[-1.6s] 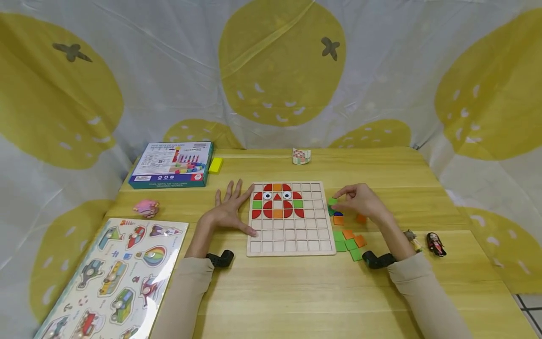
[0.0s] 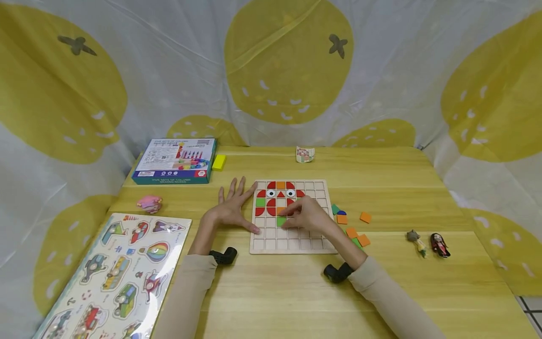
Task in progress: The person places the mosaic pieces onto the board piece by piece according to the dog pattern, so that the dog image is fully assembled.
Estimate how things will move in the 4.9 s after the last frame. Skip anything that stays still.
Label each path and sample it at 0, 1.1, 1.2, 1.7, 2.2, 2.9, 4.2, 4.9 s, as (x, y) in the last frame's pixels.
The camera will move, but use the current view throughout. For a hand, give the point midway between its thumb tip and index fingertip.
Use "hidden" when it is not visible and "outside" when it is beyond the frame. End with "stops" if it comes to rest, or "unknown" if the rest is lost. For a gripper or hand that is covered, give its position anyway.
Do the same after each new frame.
light green square tile: hidden (344, 223) (344, 222) (294, 229) (284, 232) stops
light green square tile: (344, 245) (344, 245) (344, 245) (344, 245) (344, 245) (344, 245) (295, 240) (282, 245)
right hand: (278, 221) (341, 225) (341, 226) (290, 232) (279, 235) (316, 229) (294, 243) (274, 248)

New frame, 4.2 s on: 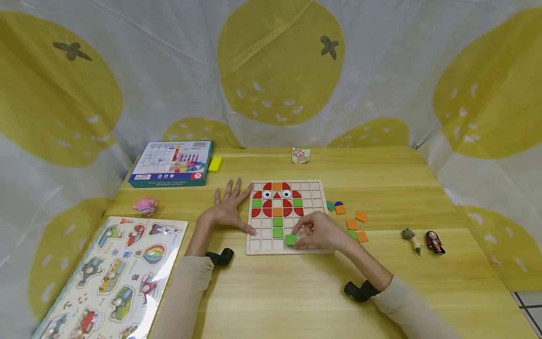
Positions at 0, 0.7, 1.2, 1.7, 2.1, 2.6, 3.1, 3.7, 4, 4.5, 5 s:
light green square tile: (290, 240) (278, 245) stops
orange square tile: (340, 210) (340, 210) (340, 210) (340, 210) (340, 210) (341, 212) (308, 216) (288, 222) stops
right hand: (289, 243) (270, 248) (329, 227) (341, 228) (340, 214) (337, 217) (304, 219) (283, 224) (291, 219) (354, 216) (349, 212)

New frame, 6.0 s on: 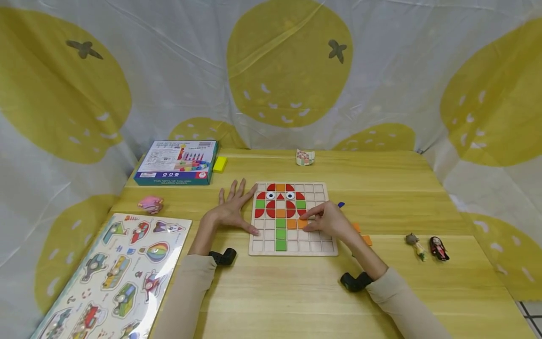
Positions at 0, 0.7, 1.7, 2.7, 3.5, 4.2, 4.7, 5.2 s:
orange square tile: (357, 228) (354, 226) (348, 218) (292, 235) stops
orange square tile: (368, 240) (368, 240) (368, 240) (368, 240) (364, 238) (362, 236) (314, 231) (303, 233)
right hand: (297, 225) (350, 227) (345, 221) (287, 237) (308, 226) (360, 238) (313, 234) (301, 236)

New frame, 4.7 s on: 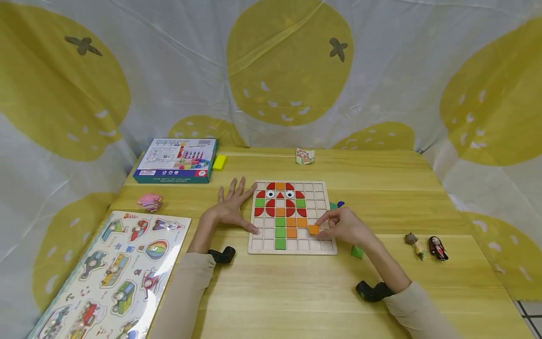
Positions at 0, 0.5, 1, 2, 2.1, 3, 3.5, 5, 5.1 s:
teal quarter-circle tile: (334, 206) (334, 206) (335, 207) (338, 209) (338, 212) (343, 213) (337, 213) (313, 223) (313, 223)
right hand: (313, 233) (301, 235) (306, 221) (334, 212) (335, 214) (339, 215) (331, 215) (332, 203) (340, 201)

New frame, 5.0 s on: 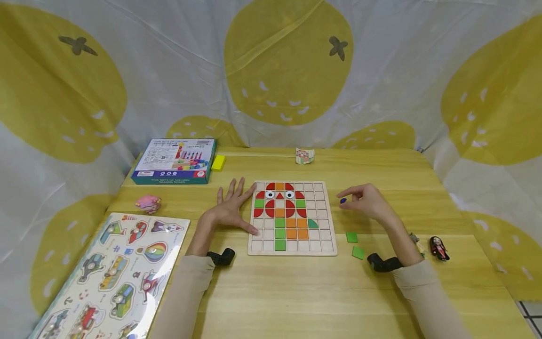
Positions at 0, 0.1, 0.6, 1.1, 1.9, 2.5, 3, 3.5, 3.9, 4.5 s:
light green square tile: (352, 237) (352, 237) (352, 237) (352, 237) (352, 237) (352, 237) (352, 237) (351, 233) (350, 227) (316, 231)
dark blue semicircle tile: (343, 201) (343, 201) (344, 201) (350, 198) (327, 216) (323, 225) stops
right hand: (332, 204) (340, 201) (340, 203) (344, 195) (324, 219) (319, 227) (339, 220) (346, 236) (344, 231) (311, 235)

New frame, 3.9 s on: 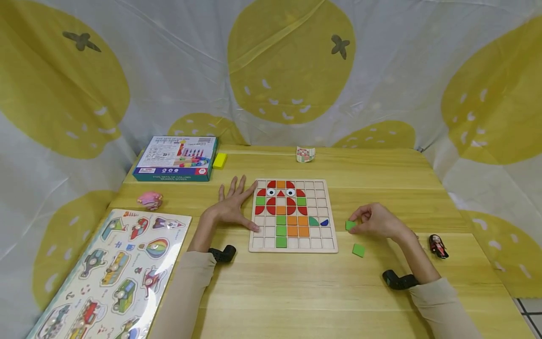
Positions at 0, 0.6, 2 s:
light green square tile: (351, 225) (317, 229) (315, 231)
right hand: (344, 228) (312, 233) unknown

